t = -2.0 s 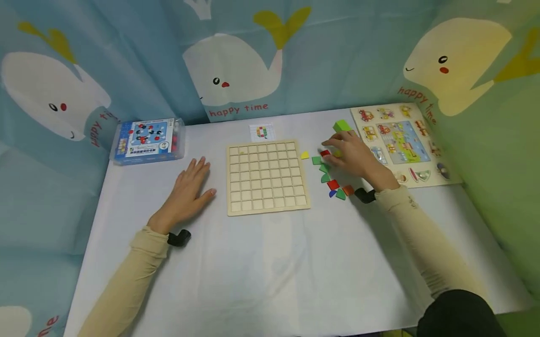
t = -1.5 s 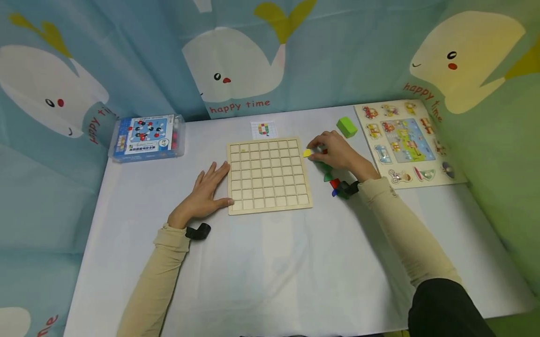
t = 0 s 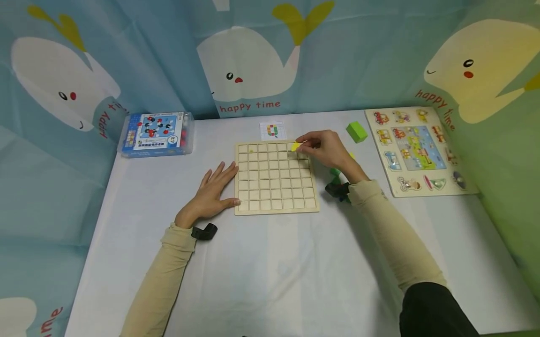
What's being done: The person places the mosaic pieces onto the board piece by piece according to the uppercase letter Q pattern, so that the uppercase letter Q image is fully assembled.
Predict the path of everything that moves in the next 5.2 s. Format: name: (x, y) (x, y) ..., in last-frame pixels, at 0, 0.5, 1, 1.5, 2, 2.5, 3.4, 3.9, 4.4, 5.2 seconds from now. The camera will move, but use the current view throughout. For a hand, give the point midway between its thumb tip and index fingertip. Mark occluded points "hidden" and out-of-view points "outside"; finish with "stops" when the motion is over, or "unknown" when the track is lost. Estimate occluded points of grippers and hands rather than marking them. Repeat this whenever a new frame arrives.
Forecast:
yellow quarter-circle mosaic piece: (296, 147) (281, 148) (268, 149) (263, 154) stops
right hand: (308, 146) (294, 149) (281, 150) (277, 154) (276, 155) (276, 156) (276, 156) (277, 156) (321, 150) (351, 157)

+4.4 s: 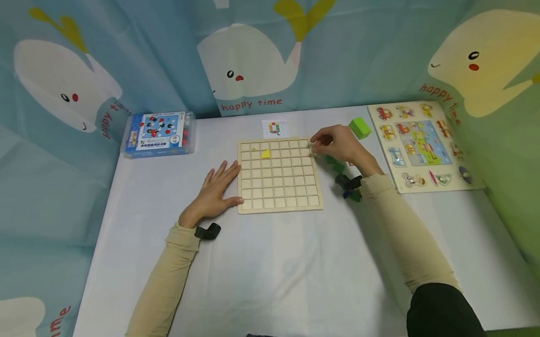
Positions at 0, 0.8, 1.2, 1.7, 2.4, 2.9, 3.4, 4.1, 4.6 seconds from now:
red square mosaic piece: (340, 154) (340, 154) (339, 154) (339, 153) (321, 143) (297, 146) (282, 148) (277, 153) (275, 153)
right hand: (324, 147) (355, 153) (353, 154) (353, 152) (335, 142) (311, 145) (296, 148) (290, 152) (289, 153)

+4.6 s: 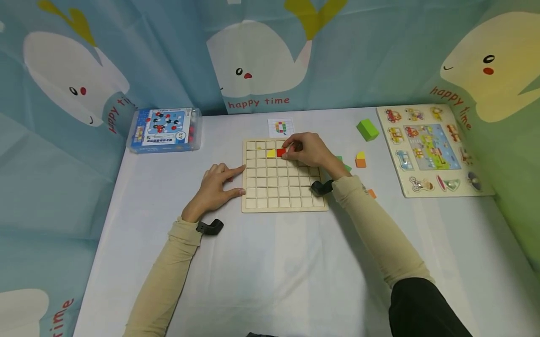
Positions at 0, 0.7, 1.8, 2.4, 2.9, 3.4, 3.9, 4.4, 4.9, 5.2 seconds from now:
yellow quarter-circle mosaic piece: (360, 155) (360, 155) (360, 155) (360, 155) (357, 154) (358, 149) (358, 152) (357, 152) (333, 148) (317, 146)
right hand: (295, 153) (294, 154) (336, 150) (369, 156) (364, 156) (370, 151) (371, 151) (367, 152) (344, 148) (328, 146)

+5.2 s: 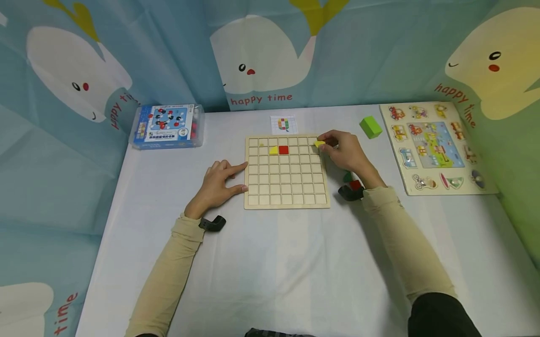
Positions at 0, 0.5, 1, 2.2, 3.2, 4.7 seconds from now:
yellow quarter-circle mosaic piece: (320, 143) (300, 146) (293, 149) stops
green square mosaic piece: (340, 158) (340, 158) (340, 158) hidden (340, 160) (329, 154)
right hand: (331, 143) (310, 147) (305, 150) (332, 149) (353, 161) (343, 154)

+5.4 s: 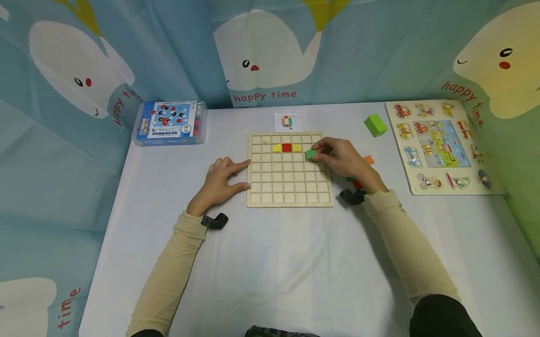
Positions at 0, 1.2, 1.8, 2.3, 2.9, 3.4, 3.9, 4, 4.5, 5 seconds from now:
green square mosaic piece: (310, 154) (298, 156) stops
right hand: (324, 154) (312, 157) (311, 157) (328, 153) (366, 163) (364, 166) (360, 164) (360, 165) (361, 164) (359, 156)

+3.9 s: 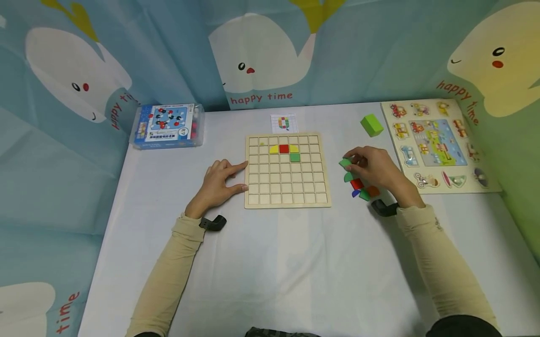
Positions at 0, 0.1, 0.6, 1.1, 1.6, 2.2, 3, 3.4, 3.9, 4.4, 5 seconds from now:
green square mosaic piece: (345, 163) (345, 164) (341, 163) (343, 160) (338, 157) (324, 156) (301, 164) (298, 165) stops
right hand: (357, 164) (357, 165) (358, 164) (356, 156) (350, 157) (335, 157) (313, 166) (310, 166) (308, 168) (310, 167) (317, 165)

